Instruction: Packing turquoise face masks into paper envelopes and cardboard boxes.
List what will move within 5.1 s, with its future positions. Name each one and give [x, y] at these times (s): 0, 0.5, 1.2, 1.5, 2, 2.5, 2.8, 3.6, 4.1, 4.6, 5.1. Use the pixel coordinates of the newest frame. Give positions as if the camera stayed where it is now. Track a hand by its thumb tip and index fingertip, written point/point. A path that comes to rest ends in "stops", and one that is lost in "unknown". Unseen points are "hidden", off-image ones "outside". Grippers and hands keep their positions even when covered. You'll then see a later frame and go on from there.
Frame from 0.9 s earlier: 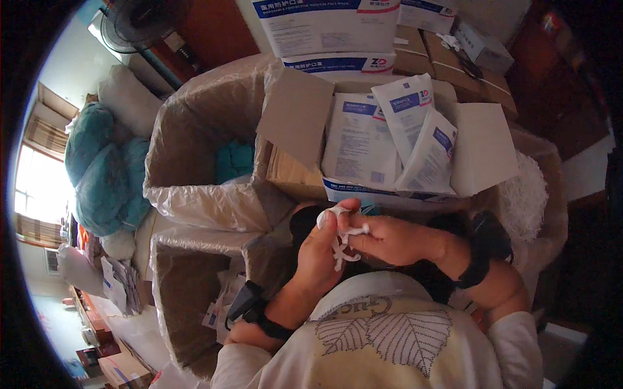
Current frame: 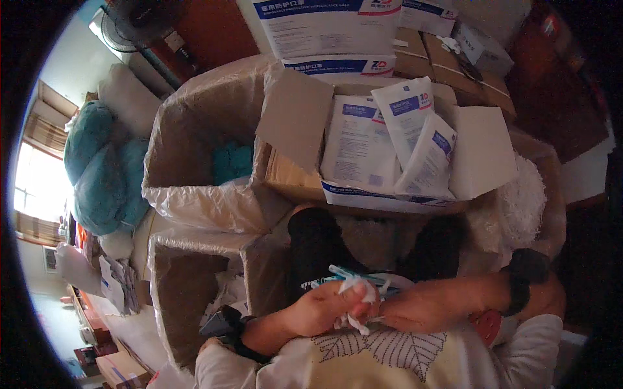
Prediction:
stack of turquoise face masks: [343, 276] [343, 276] [343, 276] [343, 276] [343, 276] [343, 276] [343, 276] [356, 293] [355, 298] [355, 282] [341, 278]
bundle of white elastic ear loops: [358, 298] [298, 231] [323, 223] [318, 229] [369, 312] [355, 324] [319, 256] [372, 245] [366, 253] [361, 240] [375, 233]
left hand: [358, 284]/[357, 311] [274, 203]/[288, 208] [294, 203]/[318, 207] [324, 222]/[334, 232] [379, 324]/[374, 320] [358, 336]/[357, 331] [305, 251]/[319, 262] [242, 242]/[265, 245] [353, 286]/[353, 266] [348, 254]/[344, 254] [333, 252]/[327, 251]
right hand: [393, 328]/[394, 323] [398, 266]/[402, 282] [338, 255]/[338, 250] [350, 263]/[352, 268] [394, 326]/[396, 320] [459, 277]/[461, 286] [389, 248]/[386, 245] [364, 272]/[352, 262] [362, 286]/[362, 271] [357, 266]/[361, 253] [365, 255]/[363, 249]

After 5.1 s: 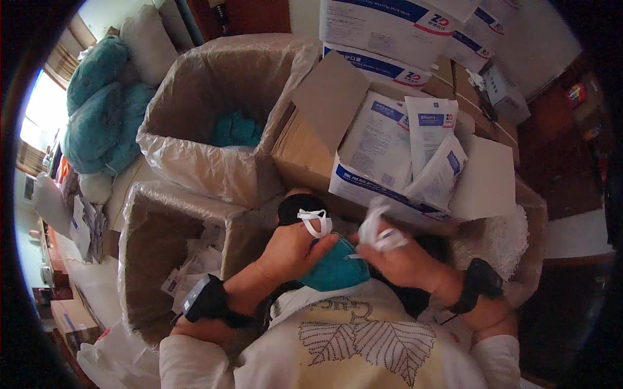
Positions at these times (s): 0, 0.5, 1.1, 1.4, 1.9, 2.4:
stack of turquoise face masks: [337, 266] [361, 300] [291, 264] [298, 280] [343, 289] [340, 296]
bundle of white elastic ear loops: [378, 230] [390, 311] [415, 250] [345, 274] [348, 264] [360, 250]
left hand: [331, 240]/[324, 237] [349, 291]/[350, 291] [311, 226]/[329, 236] [338, 255]/[350, 258] [352, 246]/[347, 230] [343, 258]/[339, 265]
right hand: [364, 249]/[362, 243] [404, 326]/[408, 319] [410, 264]/[408, 239] [347, 283]/[330, 256] [354, 281]/[355, 269] [358, 260]/[345, 260]

